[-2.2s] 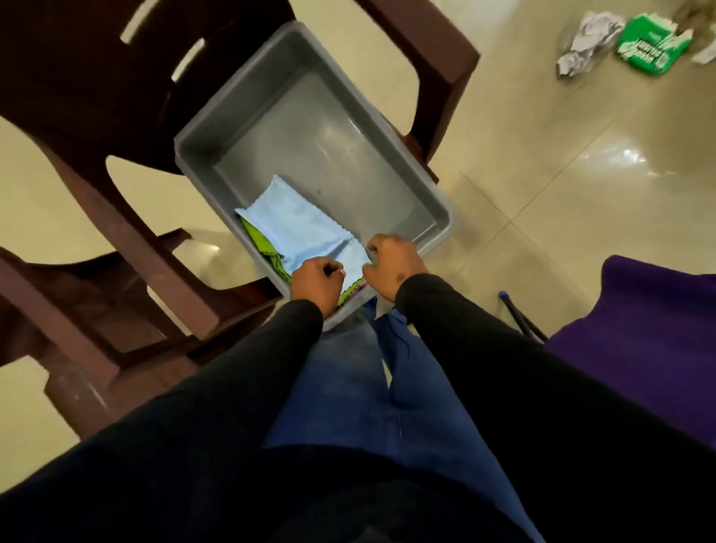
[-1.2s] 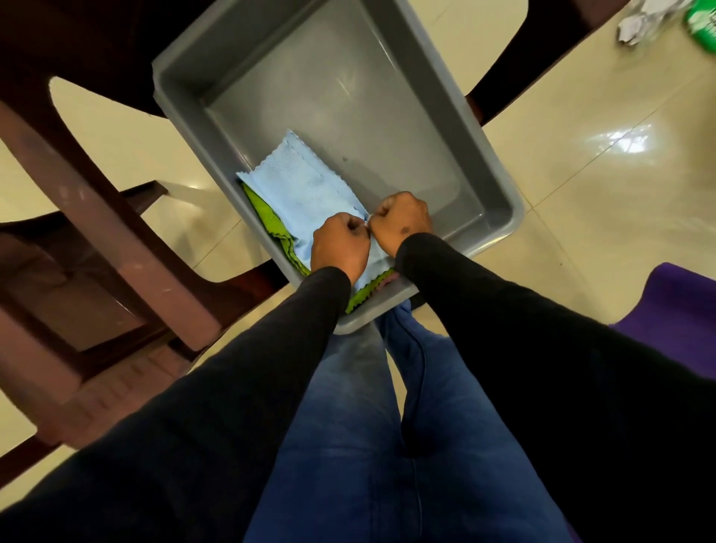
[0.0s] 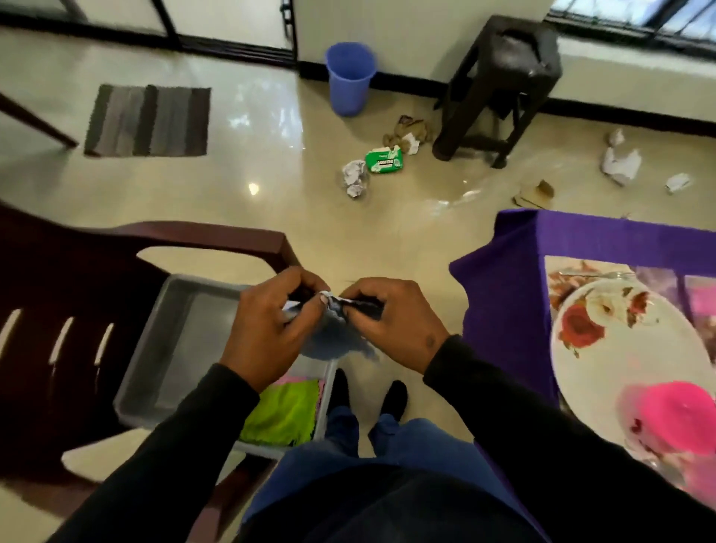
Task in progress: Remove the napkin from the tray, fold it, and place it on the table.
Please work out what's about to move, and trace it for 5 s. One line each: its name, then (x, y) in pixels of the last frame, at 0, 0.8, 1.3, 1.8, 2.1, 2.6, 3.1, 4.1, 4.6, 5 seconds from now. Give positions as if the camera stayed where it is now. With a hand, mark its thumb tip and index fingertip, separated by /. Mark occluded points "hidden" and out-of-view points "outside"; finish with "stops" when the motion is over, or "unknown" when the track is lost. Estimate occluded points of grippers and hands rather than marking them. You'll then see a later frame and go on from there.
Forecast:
light blue napkin: (332, 330) outside hidden hidden hidden hidden hidden hidden hidden hidden
left hand: (319, 294)/(321, 297) outside outside unknown
right hand: (348, 310)/(338, 307) outside outside outside outside outside unknown

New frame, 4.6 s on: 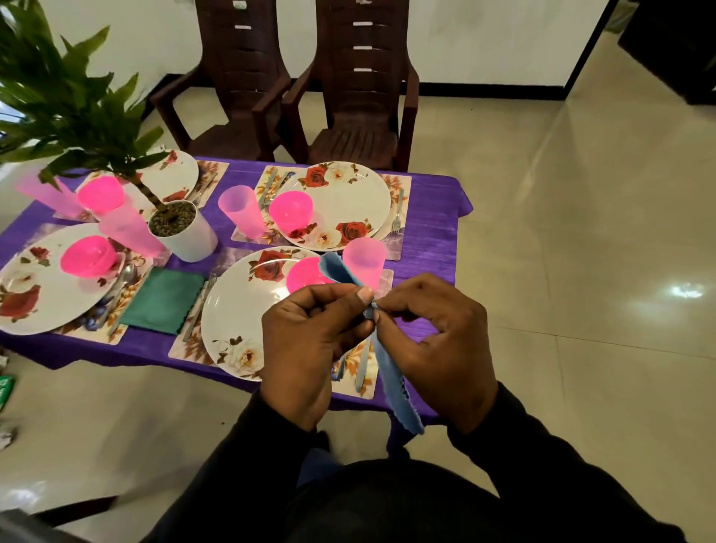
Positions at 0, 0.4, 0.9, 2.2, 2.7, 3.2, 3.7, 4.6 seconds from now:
light blue napkin: (386, 358) (398, 361) (379, 357) (420, 279) (436, 227) (401, 344) (403, 363) (399, 359)
left hand: (364, 294)/(363, 288) (363, 296)/(363, 286) (371, 294)/(368, 273) (356, 233)/(358, 225) (376, 209)/(374, 203) (360, 397)/(364, 389) (360, 414)/(362, 408) (408, 336)/(411, 338)
right hand: (378, 309)/(377, 302) (382, 310)/(378, 301) (392, 299)/(383, 292) (482, 227)/(480, 222) (491, 219)/(497, 216) (436, 396)/(443, 396) (432, 434)/(430, 428) (423, 403)/(419, 401)

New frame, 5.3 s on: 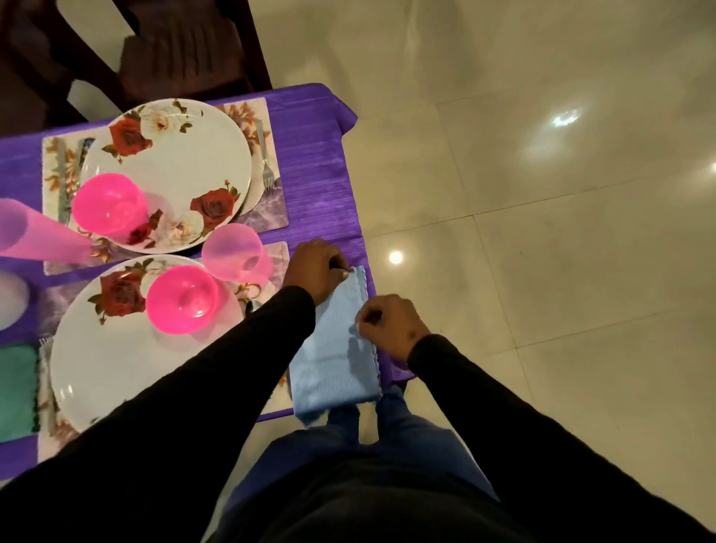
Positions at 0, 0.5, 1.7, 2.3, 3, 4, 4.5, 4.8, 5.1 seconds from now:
light blue napkin: (336, 347) (336, 347) (344, 349) (343, 374) (329, 337) (331, 324) stops
left hand: (344, 275)/(342, 274) (358, 274)/(355, 271) (346, 309)/(333, 300) (295, 349)/(287, 345) (261, 273)/(260, 267) (302, 368)/(297, 364) (306, 376)/(299, 374) (312, 381)/(305, 376) (305, 378)/(305, 370)
right hand: (362, 325)/(359, 325) (367, 265)/(365, 270) (363, 294)/(358, 282) (383, 323)/(370, 309) (372, 268)/(371, 266) (379, 343)/(373, 342) (378, 356)/(373, 356) (373, 360)/(372, 353) (366, 361)/(368, 350)

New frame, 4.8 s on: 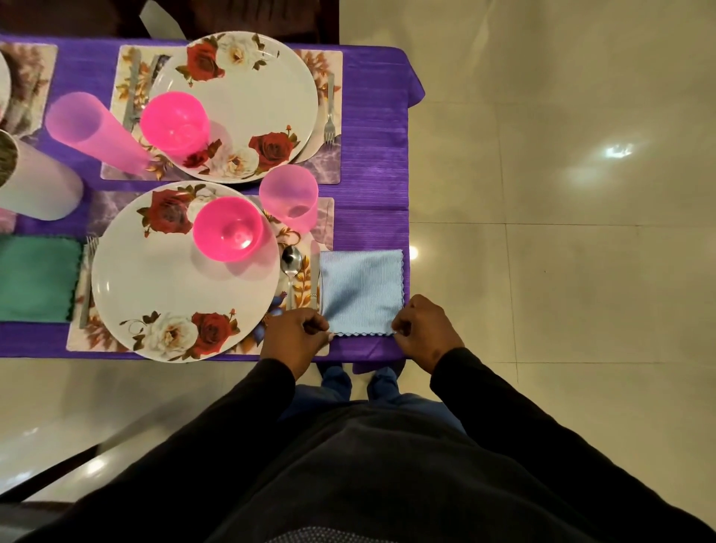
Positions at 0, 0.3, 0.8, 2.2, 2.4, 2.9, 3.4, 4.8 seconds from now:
light blue napkin: (361, 292) (361, 291) (362, 277) (363, 292) (363, 294) (363, 300) stops
left hand: (332, 335)/(328, 329) (326, 332)/(327, 324) (324, 295)/(322, 291) (332, 331)/(337, 327) (335, 335)/(335, 328) (363, 297)/(351, 250) (336, 323)/(336, 261) outside
right hand: (394, 330)/(394, 324) (388, 329)/(390, 320) (404, 300)/(407, 297) (388, 330)/(398, 311) (385, 331)/(397, 311) (362, 306)/(367, 264) (368, 323)/(378, 260) outside

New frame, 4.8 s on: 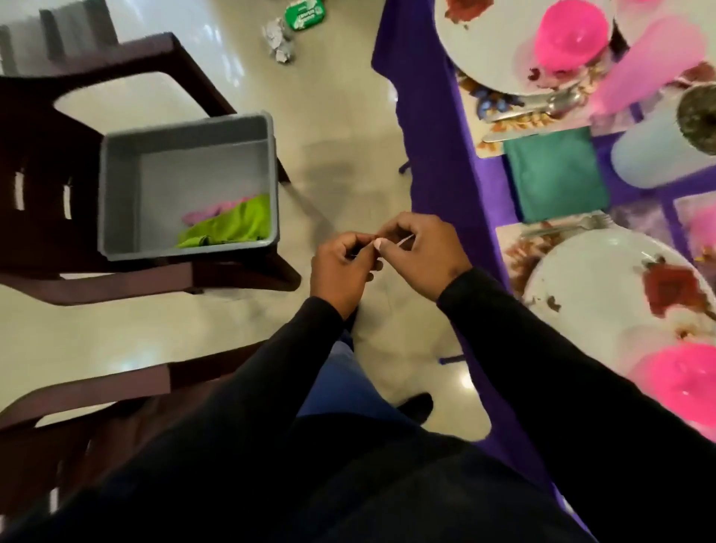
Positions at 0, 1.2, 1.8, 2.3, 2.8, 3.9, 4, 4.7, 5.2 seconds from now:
lime green napkin: (233, 224) (220, 184) (269, 132) outside hidden hidden hidden hidden outside
left hand: (372, 247)/(381, 246) (191, 205)/(192, 210) (284, 141)/(269, 140) outside outside outside outside outside outside
right hand: (378, 241)/(378, 243) (238, 213)/(240, 209) (294, 150)/(296, 144) (637, 388)/(665, 370) outside outside outside outside outside

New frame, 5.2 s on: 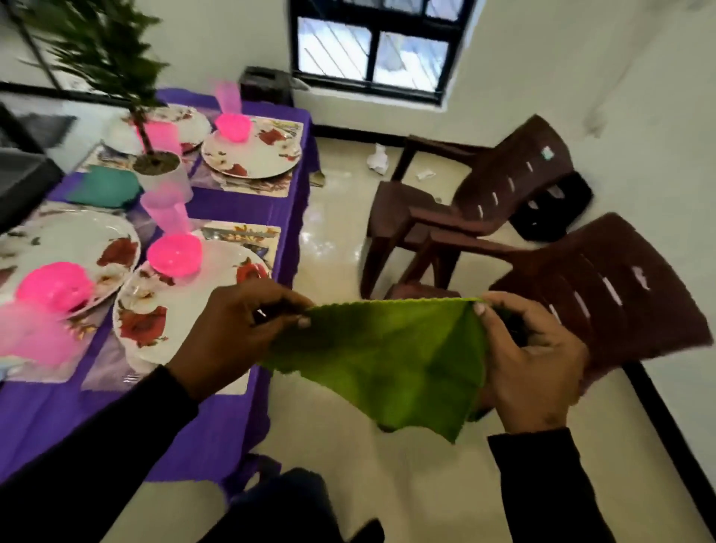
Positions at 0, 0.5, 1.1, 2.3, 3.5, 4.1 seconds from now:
lime green napkin: (386, 358) (300, 254) (245, 204) (239, 117) (274, 146) (271, 141)
left hand: (303, 320)/(312, 306) (244, 254)/(231, 274) (172, 225)/(172, 212) (187, 134)/(183, 146) (259, 123)/(257, 132) (258, 126)/(247, 130)
right hand: (484, 308)/(483, 299) (358, 174)/(359, 165) (281, 132)/(278, 124) (255, 69)/(250, 76) (259, 124)/(251, 125) (260, 111)/(256, 114)

